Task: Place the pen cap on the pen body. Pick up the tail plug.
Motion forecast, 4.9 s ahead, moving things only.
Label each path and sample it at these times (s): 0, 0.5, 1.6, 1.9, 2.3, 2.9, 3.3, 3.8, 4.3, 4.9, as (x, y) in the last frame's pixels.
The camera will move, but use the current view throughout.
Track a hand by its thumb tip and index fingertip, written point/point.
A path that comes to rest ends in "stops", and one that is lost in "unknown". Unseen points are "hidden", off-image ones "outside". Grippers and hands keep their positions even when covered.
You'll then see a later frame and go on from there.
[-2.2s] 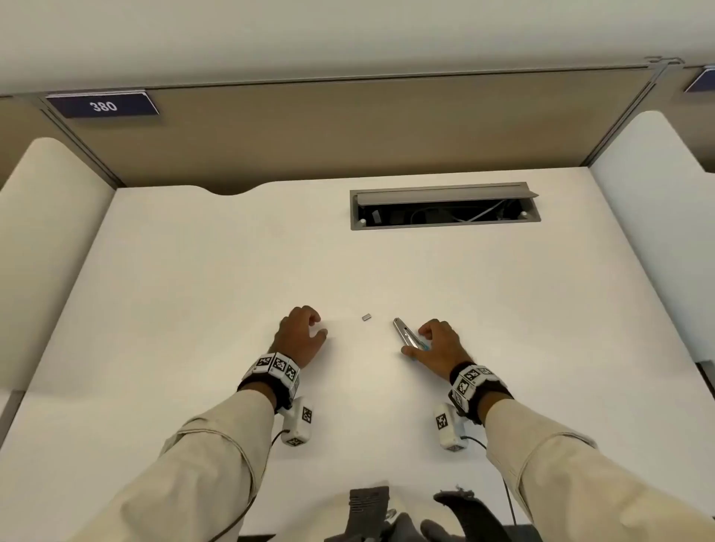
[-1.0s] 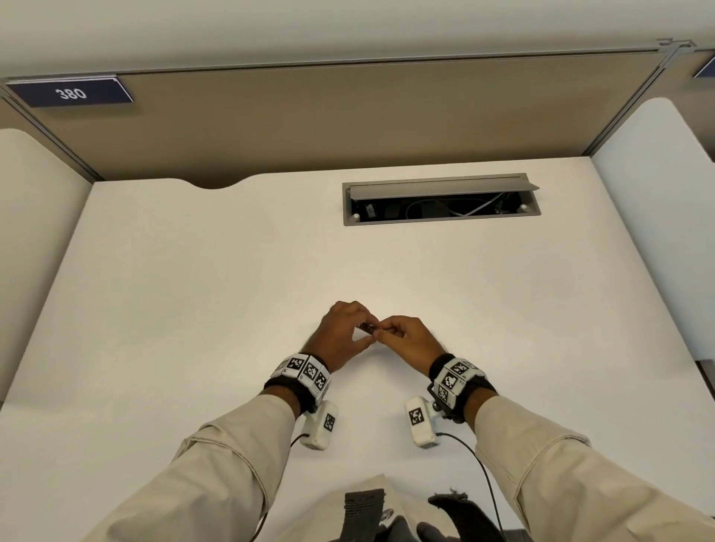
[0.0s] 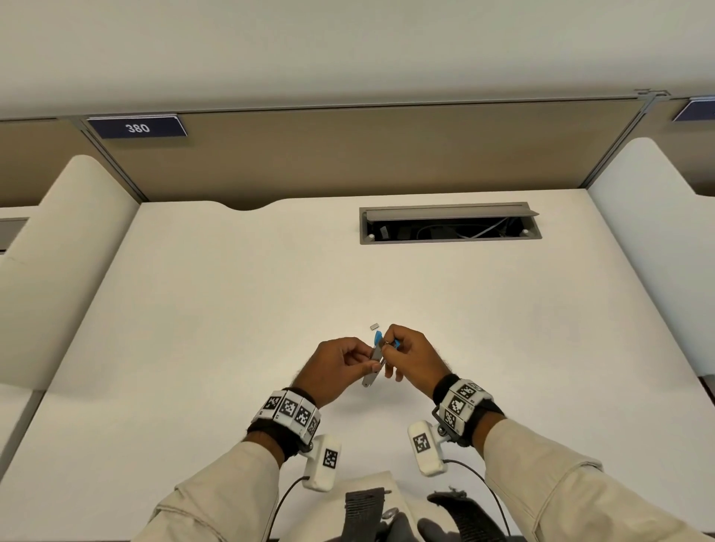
small blue and silver stapler: (377, 356) (377, 360) (368, 353) (377, 355) (394, 364) (369, 360) (370, 365) (373, 362) (369, 358) (360, 357)
left hand: (376, 365)/(374, 358) (379, 369)/(372, 364) (351, 371)/(343, 363) (365, 382)/(357, 374) (371, 366)/(362, 346) (371, 370)/(373, 354) (371, 372)/(366, 362) (366, 367)/(362, 359) (349, 361)/(345, 354) (332, 359)/(329, 352)
right hand: (386, 349)/(387, 352) (384, 356)/(391, 359) (405, 340)/(398, 328) (400, 328)/(403, 321) (386, 337)/(387, 334) (375, 357)/(372, 355) (375, 364)/(368, 358) (383, 360)/(378, 354) (391, 353)/(386, 360) (386, 325)/(382, 324)

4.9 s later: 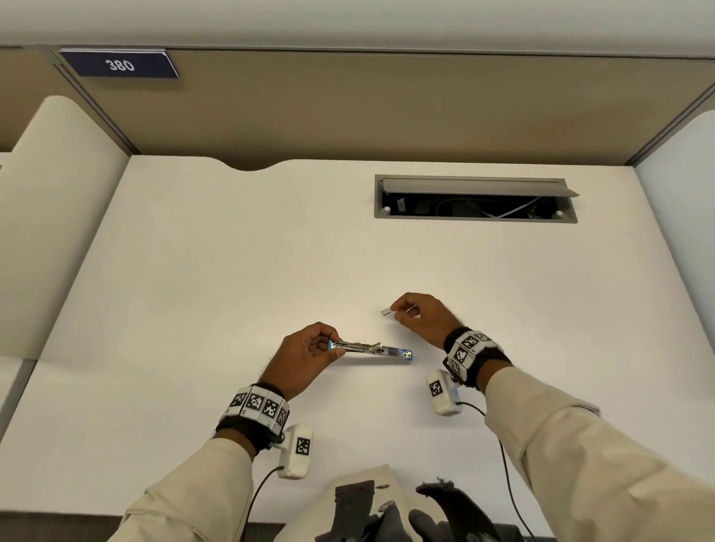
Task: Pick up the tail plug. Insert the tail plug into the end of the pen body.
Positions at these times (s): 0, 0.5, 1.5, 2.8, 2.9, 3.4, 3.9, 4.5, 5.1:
small blue and silver stapler: (371, 350) (356, 338) (356, 333) (361, 328) (361, 328) (356, 328) stops
short strip of staples: (385, 312) (385, 311) (365, 323) hidden hidden hidden hidden hidden hidden
left hand: (341, 351)/(338, 344) (327, 342)/(322, 335) (336, 338)/(331, 330) (337, 340)/(332, 329) (339, 340)/(333, 329) (344, 345)/(338, 331) (347, 343)/(342, 329) (351, 342)/(347, 330) (344, 337)/(339, 326)
right hand: (400, 314)/(395, 313) (389, 316)/(388, 310) (369, 330)/(369, 324) (372, 326)/(366, 318) (370, 326)/(365, 315) (360, 326)/(359, 320) (363, 328)/(360, 320) (369, 332)/(361, 325) (375, 344)/(368, 335)

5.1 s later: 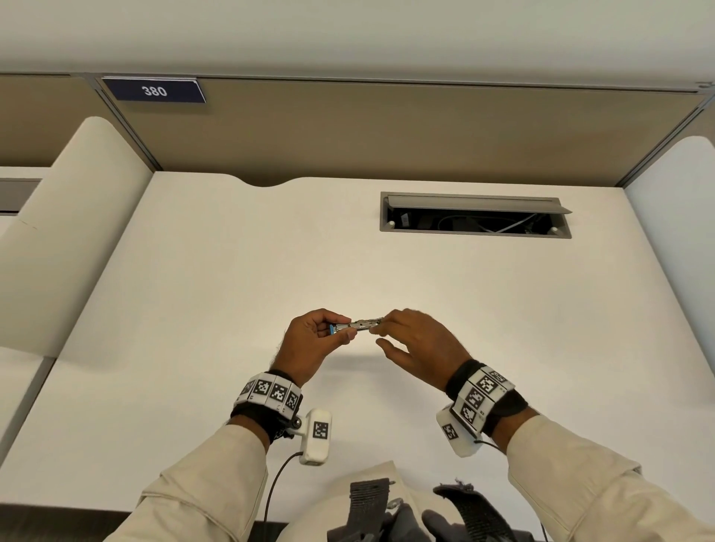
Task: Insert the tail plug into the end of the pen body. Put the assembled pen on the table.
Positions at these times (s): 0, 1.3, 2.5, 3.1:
small blue and silver stapler: (362, 325) (366, 328) (380, 339) (382, 334)
left hand: (352, 335)/(347, 325) (360, 337)/(356, 333) (363, 349)/(367, 321) (367, 346)/(369, 320)
right hand: (381, 341)/(374, 333) (377, 349)/(370, 316) (396, 349)/(385, 329) (396, 344)/(386, 330)

